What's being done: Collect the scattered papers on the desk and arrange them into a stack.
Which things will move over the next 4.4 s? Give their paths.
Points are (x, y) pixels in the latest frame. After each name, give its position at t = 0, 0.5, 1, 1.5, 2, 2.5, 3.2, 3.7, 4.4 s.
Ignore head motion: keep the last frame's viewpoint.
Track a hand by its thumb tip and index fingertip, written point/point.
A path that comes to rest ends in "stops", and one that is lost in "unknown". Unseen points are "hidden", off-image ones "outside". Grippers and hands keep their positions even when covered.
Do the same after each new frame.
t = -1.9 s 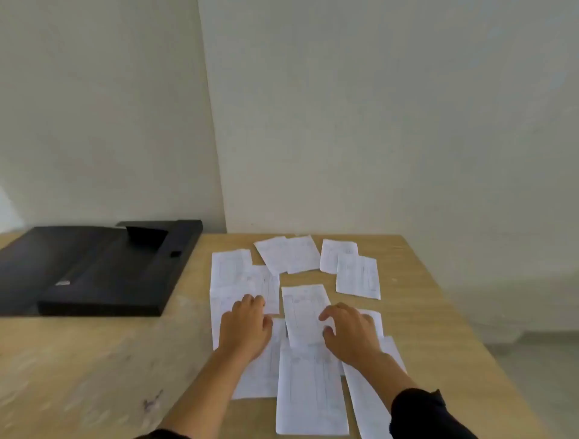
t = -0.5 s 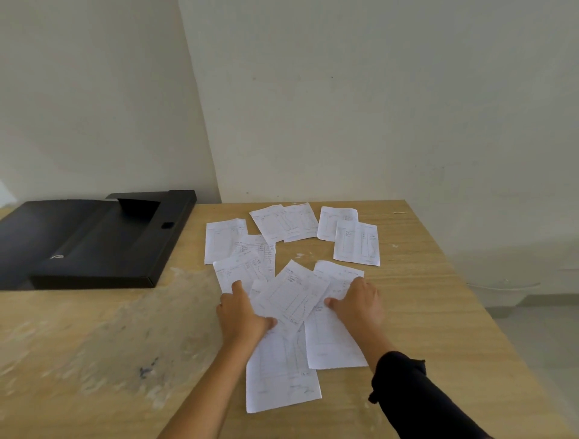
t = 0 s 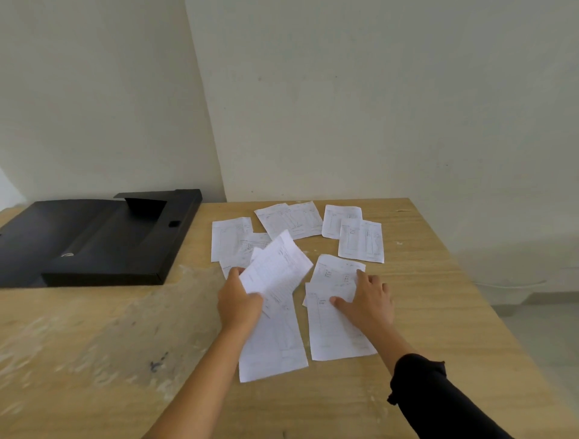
bunch of white papers: (276, 306) (300, 282) (302, 277) (259, 273) (251, 275) (252, 273) (272, 245) (285, 234) (290, 237)
left hand: (255, 292)/(251, 274) (279, 268)/(266, 251) (286, 279)/(274, 253) (240, 253)/(213, 240) (240, 265)/(215, 233) (235, 248)/(236, 241) (238, 236)/(245, 243) (275, 240)/(264, 225) (282, 235)/(260, 216)
right hand: (332, 295)/(361, 272) (334, 273)/(353, 260) (312, 260)/(324, 250) (268, 261)/(279, 242) (262, 264)/(277, 250) (259, 263)/(272, 251) (284, 234)/(296, 230) (301, 213)/(311, 212) (331, 226)/(337, 228)

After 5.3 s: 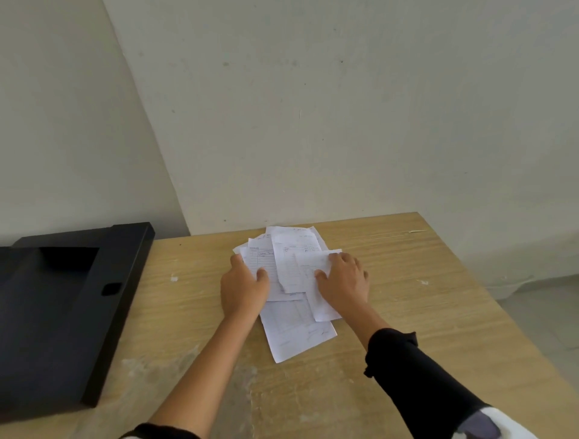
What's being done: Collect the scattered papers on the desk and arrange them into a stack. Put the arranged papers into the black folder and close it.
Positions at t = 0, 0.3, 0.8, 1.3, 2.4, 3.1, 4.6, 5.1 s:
bunch of white papers: (289, 288) (292, 286) (286, 278) (296, 252) (295, 290) (300, 286) outside outside
left hand: (259, 267)/(243, 261) (268, 273)/(245, 257) (271, 281)/(240, 261) (263, 247)/(258, 238) (277, 267)/(275, 254) (274, 266)/(278, 261) (176, 300)/(188, 277) outside
right hand: (321, 268)/(331, 256) (309, 262)/(330, 248) (293, 262)/(300, 254) (308, 242)/(330, 222) (322, 260)/(305, 226) (318, 265)/(312, 247) (237, 289)/(228, 272) (61, 304)/(72, 286)

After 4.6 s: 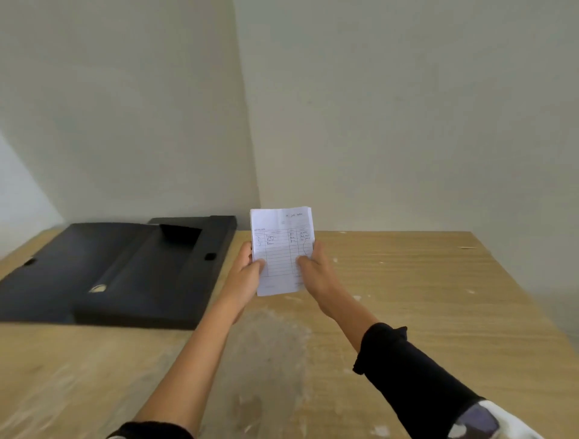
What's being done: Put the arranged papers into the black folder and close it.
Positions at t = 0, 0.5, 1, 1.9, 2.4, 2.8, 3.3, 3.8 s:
bunch of white papers: (282, 251) (42, 233) (44, 229) (89, 238) outside outside outside hidden
black box folder: (156, 273) (156, 273) (156, 273) (156, 273) (156, 273) (149, 271) (166, 259) (178, 269)
left hand: (261, 260)/(270, 246) (141, 252)/(147, 243) (137, 257)/(141, 251) (167, 257)/(176, 260) (74, 309)/(54, 305) (76, 305)/(27, 303) (72, 304)/(86, 285) (94, 312)/(116, 296)
right hand: (304, 260)/(298, 247) (185, 256)/(191, 247) (192, 258)/(196, 248) (197, 259)/(199, 249) (150, 292)/(158, 281) (152, 296)/(166, 278) (195, 253)/(194, 252) (195, 271)/(206, 255)

